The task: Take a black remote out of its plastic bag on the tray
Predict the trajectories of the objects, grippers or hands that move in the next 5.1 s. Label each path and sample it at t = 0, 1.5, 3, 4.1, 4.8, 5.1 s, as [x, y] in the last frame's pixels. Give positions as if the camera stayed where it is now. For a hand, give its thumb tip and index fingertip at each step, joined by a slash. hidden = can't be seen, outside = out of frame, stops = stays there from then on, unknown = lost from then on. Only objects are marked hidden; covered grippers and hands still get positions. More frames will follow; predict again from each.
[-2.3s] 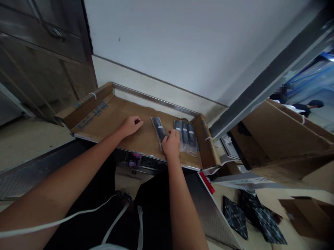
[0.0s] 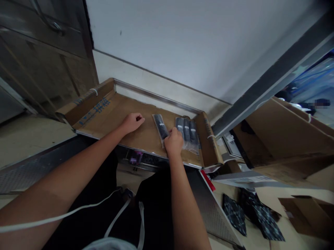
left hand: [144, 119]/[142, 122] [144, 119]/[142, 122] [152, 117]/[159, 112] [151, 114]/[154, 114] stops
right hand: [173, 136]/[169, 132] [172, 134]/[169, 133] [167, 123]/[164, 125] [167, 125]/[166, 122] stops

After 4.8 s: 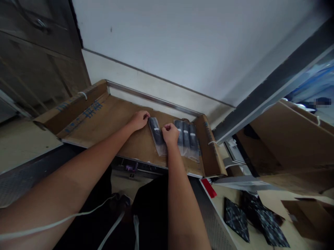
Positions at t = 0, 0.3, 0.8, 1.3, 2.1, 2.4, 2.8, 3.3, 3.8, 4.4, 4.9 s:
left hand: [147, 117]/[150, 118] [147, 118]/[150, 118] [147, 118]/[150, 118] [147, 118]/[150, 118] [147, 118]/[149, 118] [147, 118]/[149, 118] [147, 118]/[149, 118] [147, 118]/[149, 118] [147, 118]/[149, 118] [147, 117]/[149, 115] [160, 126]/[162, 125]

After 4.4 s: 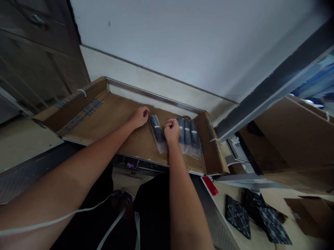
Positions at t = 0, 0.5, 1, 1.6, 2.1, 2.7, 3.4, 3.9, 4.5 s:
left hand: [147, 115]/[150, 113] [161, 123]/[163, 123] stops

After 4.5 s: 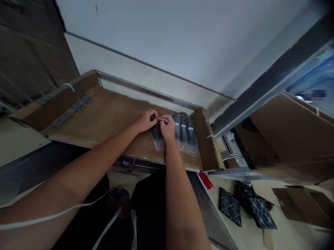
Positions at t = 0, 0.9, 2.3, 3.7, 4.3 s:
black remote with white label: [156, 129] [156, 129] [156, 129] [153, 126] [155, 117]
clear plastic bag: [157, 134] [157, 134] [157, 134] [155, 131] [154, 123]
left hand: [156, 119]/[157, 118] [156, 119]/[156, 119] [155, 120]/[156, 119] [143, 113]/[147, 113] [148, 97]/[154, 98]
right hand: [162, 121]/[161, 118] [161, 122]/[160, 118] [161, 122]/[160, 118] [154, 123]/[157, 124] unknown

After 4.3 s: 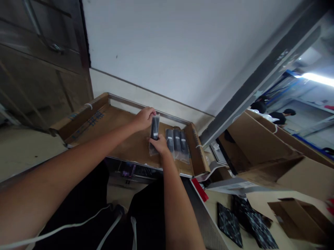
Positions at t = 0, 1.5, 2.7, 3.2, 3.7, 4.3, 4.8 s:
black remote with white label: [155, 130] [159, 137] [165, 137] [152, 139] [157, 139] stops
clear plastic bag: [154, 134] [162, 130] [140, 145] [141, 142] stops
left hand: [150, 115]/[154, 116] [176, 115]/[166, 116] [137, 123]/[133, 126] [137, 124]/[139, 124] stops

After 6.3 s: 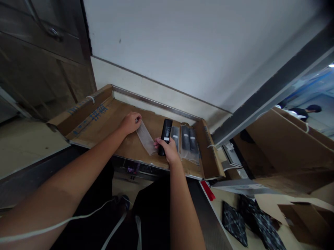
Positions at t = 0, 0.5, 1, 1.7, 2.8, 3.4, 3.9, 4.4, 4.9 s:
clear plastic bag: [146, 138] [145, 136] [143, 132] [143, 133] [143, 132] [141, 129] stops
left hand: [140, 120]/[142, 120] [140, 119]/[142, 119] [134, 116]/[137, 113] [137, 120]/[142, 118] [136, 119]/[140, 118] [149, 137]/[150, 128] [150, 147]/[149, 130] [142, 131]/[143, 123] [141, 136]/[144, 131]

